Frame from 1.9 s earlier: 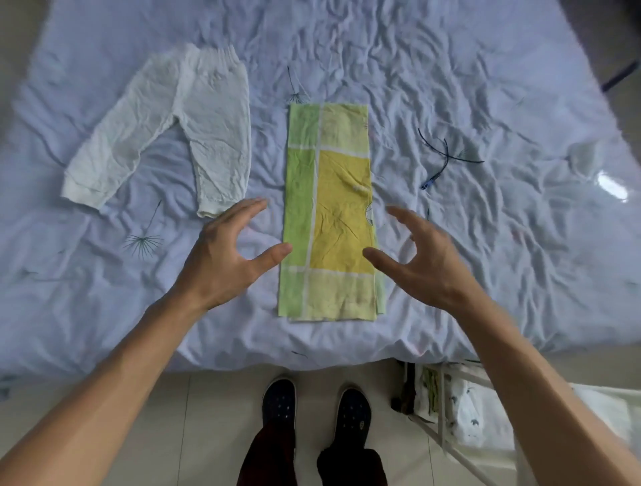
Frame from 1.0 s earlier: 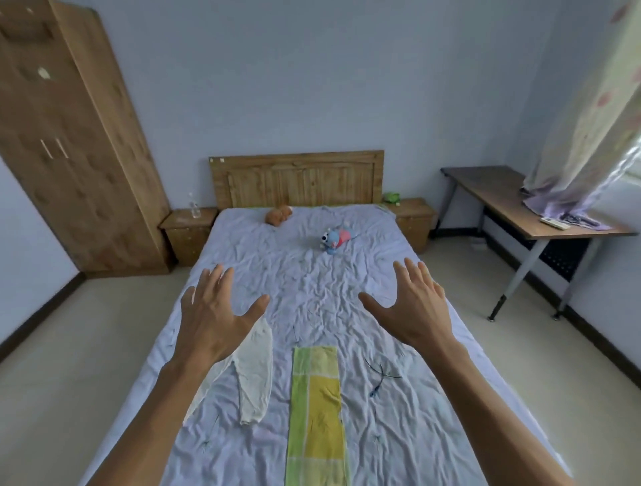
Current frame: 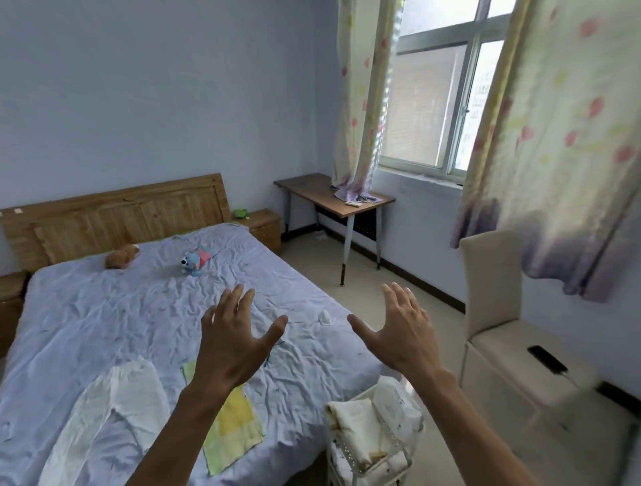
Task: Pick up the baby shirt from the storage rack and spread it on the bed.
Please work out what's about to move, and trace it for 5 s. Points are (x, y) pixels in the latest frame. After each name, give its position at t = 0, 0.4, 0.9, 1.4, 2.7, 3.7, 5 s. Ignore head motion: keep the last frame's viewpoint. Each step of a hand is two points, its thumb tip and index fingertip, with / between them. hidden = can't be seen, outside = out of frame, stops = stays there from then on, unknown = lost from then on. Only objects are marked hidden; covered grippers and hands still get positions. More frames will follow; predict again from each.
cream quilted baby shirt with yellow trim: (359, 429) (359, 429) (359, 429) (359, 429) (322, 374) (183, 346) (162, 308)
left hand: (281, 317)/(251, 287) (379, 354)/(340, 330) (361, 379)/(329, 364) (354, 409)/(327, 389) (308, 359)/(296, 339) (135, 348)/(115, 340) (132, 299)/(125, 294)
right hand: (350, 313)/(385, 282) (420, 346)/(444, 319) (384, 370)/(394, 352) (367, 409)/(374, 396) (346, 356)/(349, 349) (212, 312)/(208, 298) (182, 298)/(183, 280)

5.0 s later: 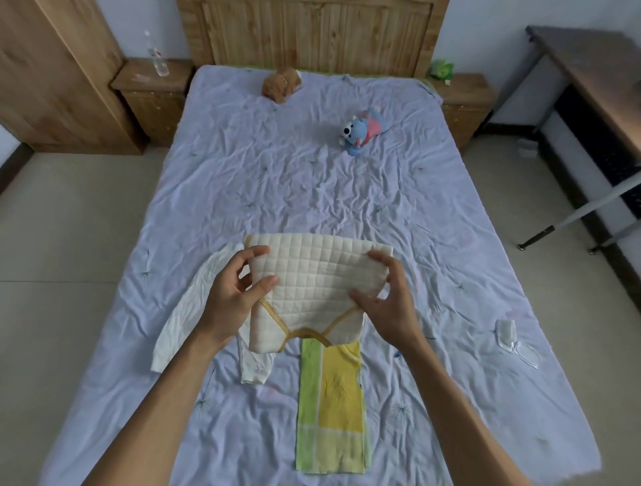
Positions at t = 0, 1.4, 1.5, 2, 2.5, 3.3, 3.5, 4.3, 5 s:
cream quilted baby shirt with yellow trim: (316, 289) (328, 272) (328, 272) (328, 258) (324, 249) (326, 250) (324, 244) (326, 256) (326, 251)
left hand: (275, 277)/(268, 250) (308, 286)/(303, 268) (309, 286)/(304, 268) (307, 263)/(308, 261) (305, 238)/(308, 235) (311, 246)/(310, 242) (307, 224)/(309, 225) (310, 228)/(299, 211) (330, 230)/(327, 219)
right hand: (353, 293)/(368, 256) (344, 284)/(353, 264) (342, 286)/(354, 264) (347, 264)/(343, 262) (342, 234)/(345, 244) (345, 246)/(342, 245) (343, 227)/(340, 230) (335, 217)/(337, 219) (326, 238)/(329, 231)

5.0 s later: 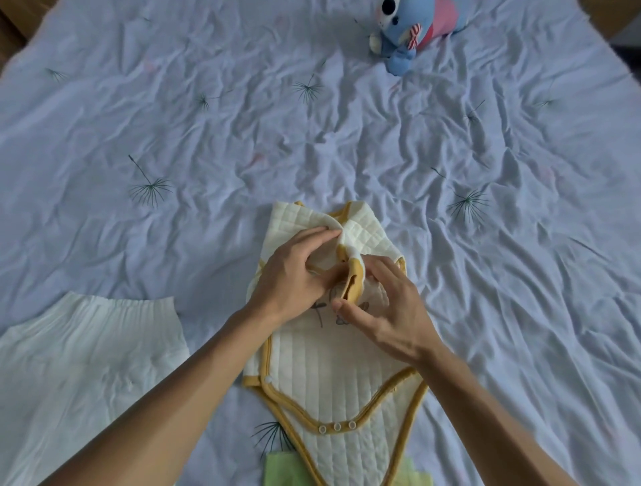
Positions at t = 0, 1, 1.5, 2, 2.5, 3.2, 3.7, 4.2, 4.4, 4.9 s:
cream quilted baby shirt with yellow trim: (335, 346) (315, 333) (310, 321) (313, 323) (315, 325) (330, 304) (327, 304) (328, 310) (329, 310) (320, 322)
left hand: (348, 267)/(340, 228) (261, 236)/(261, 205) (155, 232)/(164, 201) (167, 243)/(180, 220) (285, 264)/(282, 240) (280, 260)/(276, 238) (281, 260)/(276, 237) (281, 261)/(278, 238) (282, 261)/(279, 237) (267, 263)/(280, 237)
right hand: (335, 296)/(344, 265) (330, 290)/(342, 263) (329, 290)/(339, 264) (328, 288)/(338, 264) (329, 286)/(339, 262) (461, 196)/(478, 171) (477, 223)/(486, 189) (473, 241)/(485, 232) (453, 231)/(457, 213) (290, 274)/(289, 247)

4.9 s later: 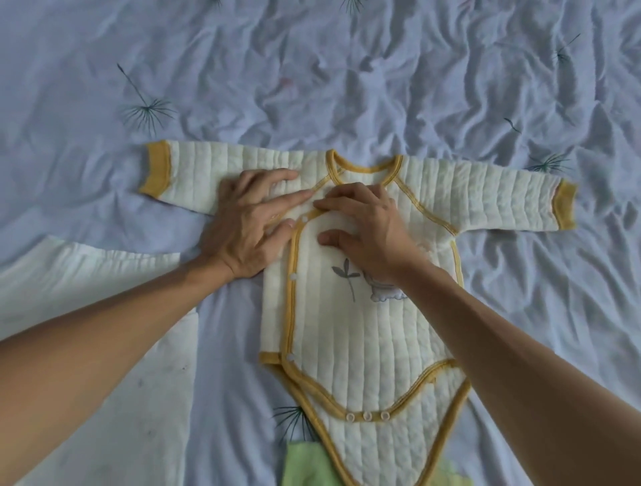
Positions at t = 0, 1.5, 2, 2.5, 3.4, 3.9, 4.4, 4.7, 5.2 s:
cream quilted baby shirt with yellow trim: (351, 296) (355, 304) (361, 310) (364, 309) (362, 328) (363, 318) (357, 320) (360, 315) (361, 312)
left hand: (293, 220)/(309, 190) (292, 239)/(301, 209) (281, 338)/(283, 304) (282, 335)/(291, 299) stops
right hand: (319, 236)/(319, 203) (335, 218)/(338, 219) (335, 215)/(339, 218) (335, 218)/(336, 220) (305, 312)/(294, 294) (299, 332)/(300, 319) (336, 350)/(331, 347) (359, 324)/(366, 337) (404, 303)/(395, 254)

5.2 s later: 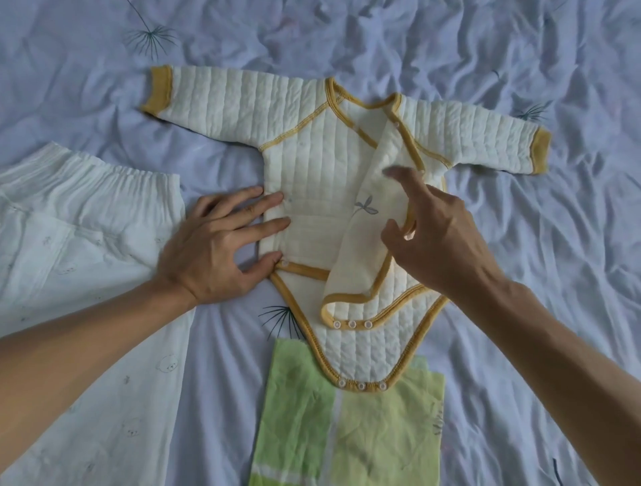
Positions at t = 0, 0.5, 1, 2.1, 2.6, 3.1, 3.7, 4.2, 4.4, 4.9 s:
cream quilted baby shirt with yellow trim: (351, 230) (379, 222) (388, 228) (375, 224) (388, 225) (393, 225) (393, 226) (390, 226) (386, 229) (393, 225)
left hand: (276, 250)/(285, 219) (273, 249)/(285, 217) (263, 250)/(277, 207) (273, 248)/(284, 217) (288, 245)/(285, 218) (441, 250)/(444, 207) (404, 228)/(416, 216) (404, 232)/(403, 204) (391, 226)/(419, 216) (348, 207)/(355, 172)
right hand: (390, 219)/(384, 172) (474, 210)/(494, 165) (537, 208)/(548, 161) (419, 234)/(425, 189) (414, 229)/(425, 189) (414, 230)/(424, 196) (413, 228)/(426, 192) stops

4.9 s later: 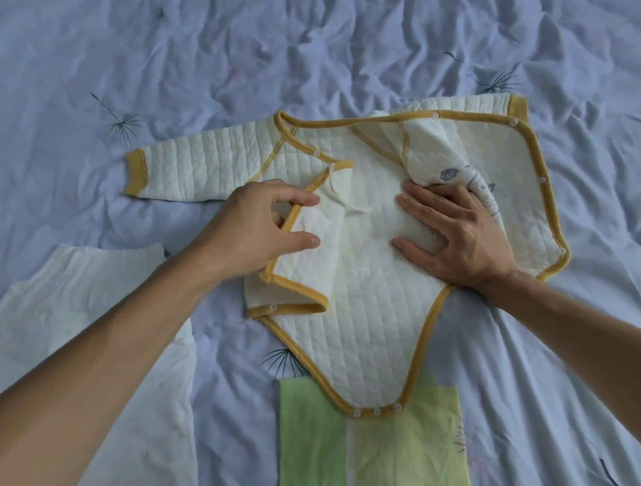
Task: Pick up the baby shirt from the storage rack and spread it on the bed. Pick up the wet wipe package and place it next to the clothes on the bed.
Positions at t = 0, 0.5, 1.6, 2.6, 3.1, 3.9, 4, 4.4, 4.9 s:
cream quilted baby shirt with yellow trim: (366, 246) (346, 246) (329, 242) stops
left hand: (318, 239)/(318, 202) (142, 232)/(146, 183) unknown

